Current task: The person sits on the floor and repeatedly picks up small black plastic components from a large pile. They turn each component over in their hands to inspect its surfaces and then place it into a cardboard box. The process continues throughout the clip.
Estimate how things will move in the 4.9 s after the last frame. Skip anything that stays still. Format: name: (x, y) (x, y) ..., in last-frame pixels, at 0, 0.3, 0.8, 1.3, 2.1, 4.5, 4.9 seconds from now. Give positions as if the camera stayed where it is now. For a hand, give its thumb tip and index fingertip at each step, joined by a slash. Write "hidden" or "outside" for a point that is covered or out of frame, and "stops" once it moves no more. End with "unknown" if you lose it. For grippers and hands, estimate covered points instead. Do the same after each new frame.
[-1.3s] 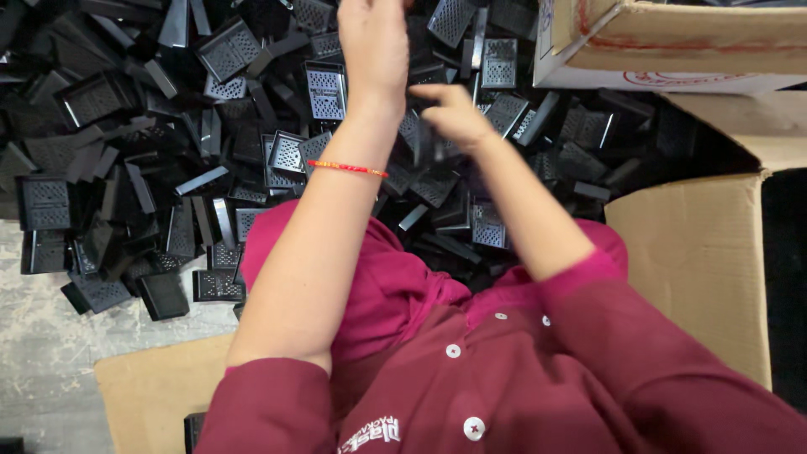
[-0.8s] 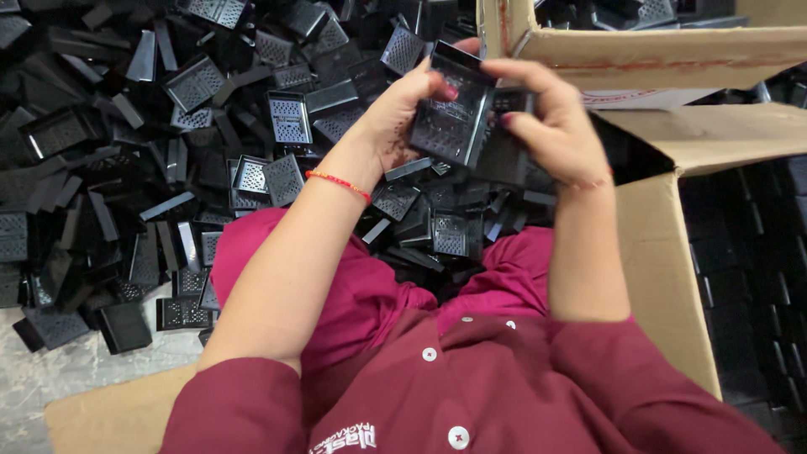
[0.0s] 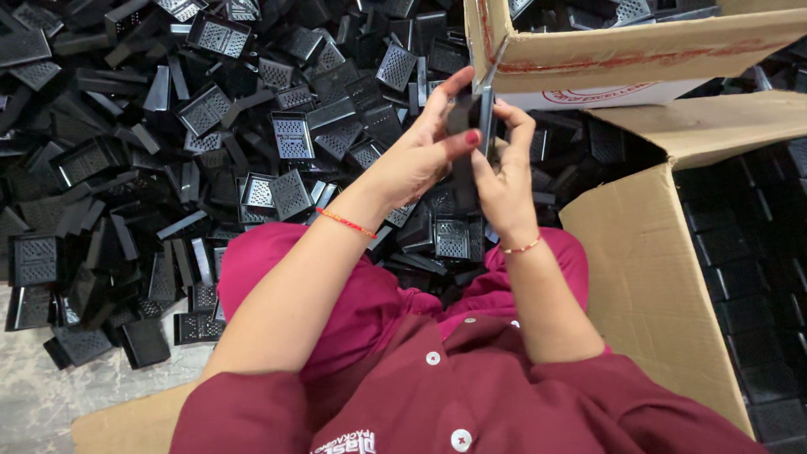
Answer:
black plastic case half: (487, 129) (490, 138) (490, 136) (483, 144) (476, 151) hidden hidden
black plastic case half: hidden hidden hidden hidden hidden (395, 215) (444, 202)
left hand: (472, 134)/(470, 71) (476, 158)/(482, 72) (478, 174)/(491, 85) (475, 173)/(473, 91) (471, 171)/(464, 91) (334, 55)/(364, 58) (398, 49)/(358, 45)
right hand: (474, 149)/(495, 106) (480, 176)/(510, 121) (485, 175)/(500, 118) (489, 174)/(494, 116) (499, 207)/(484, 110) (367, 178)/(372, 174) (427, 138)/(420, 129)

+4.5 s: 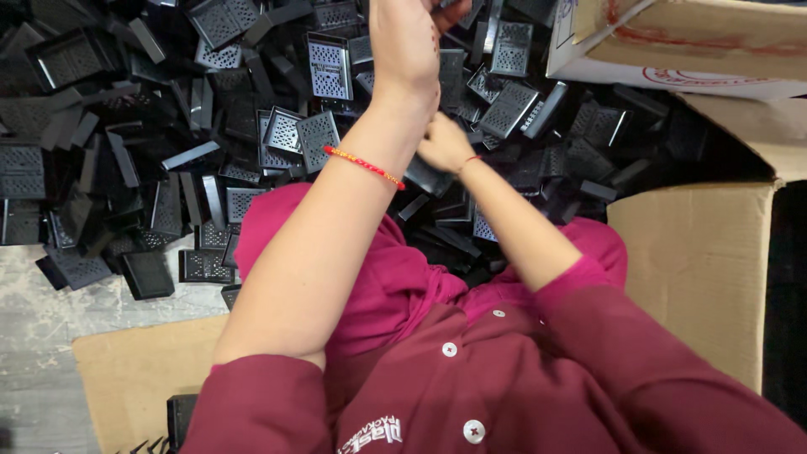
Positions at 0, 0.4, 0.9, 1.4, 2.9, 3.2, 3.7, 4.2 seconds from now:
black plastic case half: hidden (498, 37) (541, 112) (567, 143) (624, 153) (621, 144) (624, 172) (609, 167)
black plastic case half: (429, 174) (501, 180) (618, 199) (596, 140) (667, 169) (678, 171) (648, 176) (632, 171)
left hand: outside outside (548, 55)/(572, 63) (585, 104)/(623, 39) (606, 205)/(662, 77) (613, 191)/(662, 61) (606, 218)/(663, 92) (590, 208)/(643, 97)
right hand: (405, 127)/(409, 122) (501, 101)/(491, 86) (672, 115)/(676, 111) (581, 139)/(632, 81) (626, 210)/(709, 146) (673, 192)/(724, 129) (656, 201)/(696, 121) (632, 206)/(662, 141)

